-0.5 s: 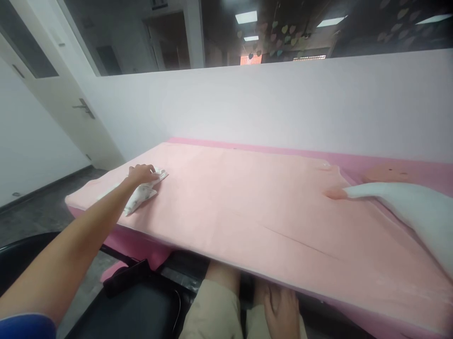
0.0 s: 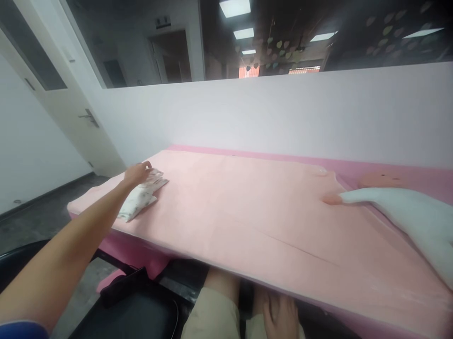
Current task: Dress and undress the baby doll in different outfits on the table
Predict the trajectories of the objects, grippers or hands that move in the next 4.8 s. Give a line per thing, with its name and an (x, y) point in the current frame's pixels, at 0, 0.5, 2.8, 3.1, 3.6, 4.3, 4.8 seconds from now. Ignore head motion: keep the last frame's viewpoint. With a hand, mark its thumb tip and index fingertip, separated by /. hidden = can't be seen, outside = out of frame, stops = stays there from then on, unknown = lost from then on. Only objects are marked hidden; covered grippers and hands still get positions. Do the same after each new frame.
white baby shirt with pink print: (152, 175) (173, 164) (256, 240) (253, 210) (250, 197) (247, 185) (245, 186)
left hand: (155, 169)/(151, 169) (174, 117)/(171, 122) (211, 209)/(205, 217) (223, 177)/(214, 182) (216, 173)/(209, 176) (224, 179)/(222, 179) (226, 191)/(225, 189)

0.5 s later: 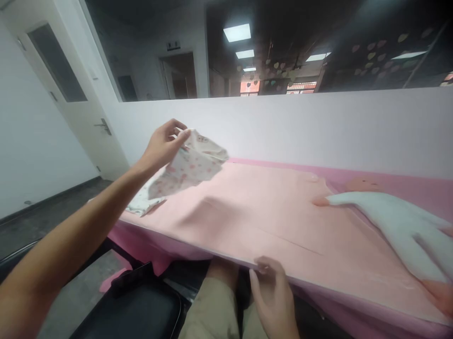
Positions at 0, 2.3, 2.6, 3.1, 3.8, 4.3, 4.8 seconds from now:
white baby shirt with pink print: (190, 164) (251, 229) (249, 210) (249, 201) (246, 190) (243, 190) (250, 192)
left hand: (192, 132)/(188, 134) (215, 203)/(209, 210) (224, 179)/(217, 184) (218, 176)/(212, 180) (225, 182)/(224, 182) (227, 193)/(226, 191) (247, 185)/(241, 184)

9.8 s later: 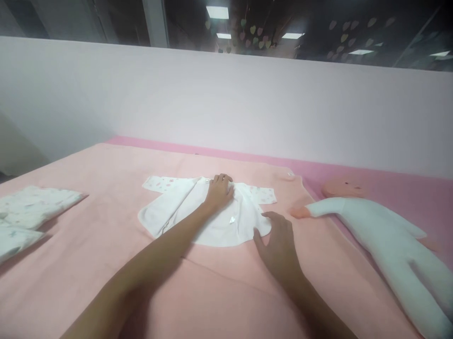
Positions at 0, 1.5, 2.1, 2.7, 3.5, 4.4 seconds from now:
white baby shirt with pink print: (216, 218) (212, 215) (200, 215) (209, 215) (209, 215) (208, 221)
left hand: (231, 188)/(232, 185) (236, 188)/(237, 186) (216, 187)/(222, 189) (232, 183)/(230, 183) (233, 183)/(231, 182) (236, 199)/(238, 187)
right hand: (258, 231)/(263, 219) (258, 225)/(269, 236) (233, 235)/(239, 241) (261, 232)/(268, 234) (270, 196)/(278, 202) (242, 256)/(230, 232)

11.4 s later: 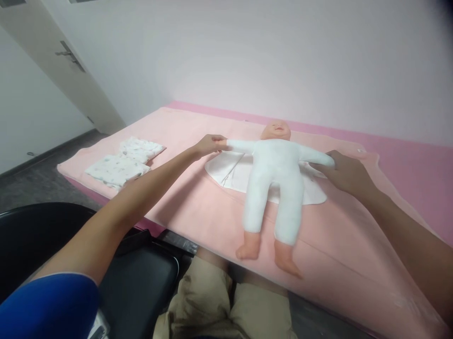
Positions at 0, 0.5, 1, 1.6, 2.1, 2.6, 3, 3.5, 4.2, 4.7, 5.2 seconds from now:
white baby shirt with pink print: (244, 174) (244, 174) (246, 174) (252, 174) (252, 173) (249, 174) (248, 174) (247, 174) (274, 184) stops
baby doll with white body: (276, 165) (276, 167) (276, 167) (282, 165) (281, 167) (281, 167) (274, 169) (278, 168) (250, 159) stops
left hand: (232, 151)/(230, 146) (234, 153)/(232, 149) (237, 148)/(230, 147) (246, 153)/(240, 149) (234, 148)/(234, 149) (228, 141)/(227, 143) (236, 144)/(235, 145) (238, 144)/(242, 142) (233, 137)/(237, 133) (205, 142)/(201, 145) (228, 134)/(229, 127)
right hand: (312, 162)/(324, 166) (309, 167)/(321, 171) (293, 160)/(298, 146) (251, 140)/(251, 138) (253, 147)/(259, 148) (253, 150)/(258, 150) (243, 150)/(247, 146) (298, 172)/(294, 158) (267, 157)/(269, 148) (265, 163)/(267, 150) (295, 177)/(299, 164)

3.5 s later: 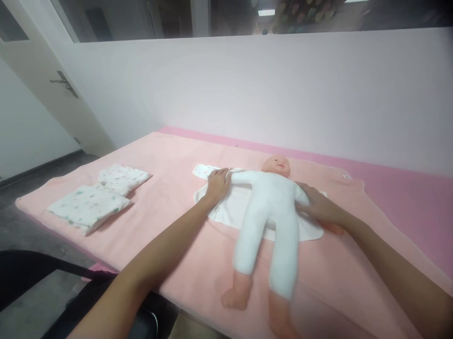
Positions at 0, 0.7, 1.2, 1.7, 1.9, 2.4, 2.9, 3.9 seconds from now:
white baby shirt with pink print: (241, 204) (270, 217) (270, 217) (271, 218) (271, 218) (270, 215) (264, 214) (271, 210)
baby doll with white body: (273, 200) (243, 190) (242, 188) (242, 188) (239, 188) (235, 188) (233, 185) (239, 188)
left hand: (230, 173)/(234, 170) (224, 167)/(229, 162) (196, 170)/(192, 172) (219, 165)/(220, 157) (283, 200)/(289, 185) (274, 184)/(275, 179) (275, 174)/(279, 172) (258, 173)/(266, 170)
right hand: (294, 204)/(288, 188) (261, 188)/(262, 177) (259, 192)/(260, 177) (292, 210)/(294, 194) (302, 205)/(297, 194) (295, 209)/(295, 198) (280, 191)/(283, 196) (272, 185)/(273, 192)

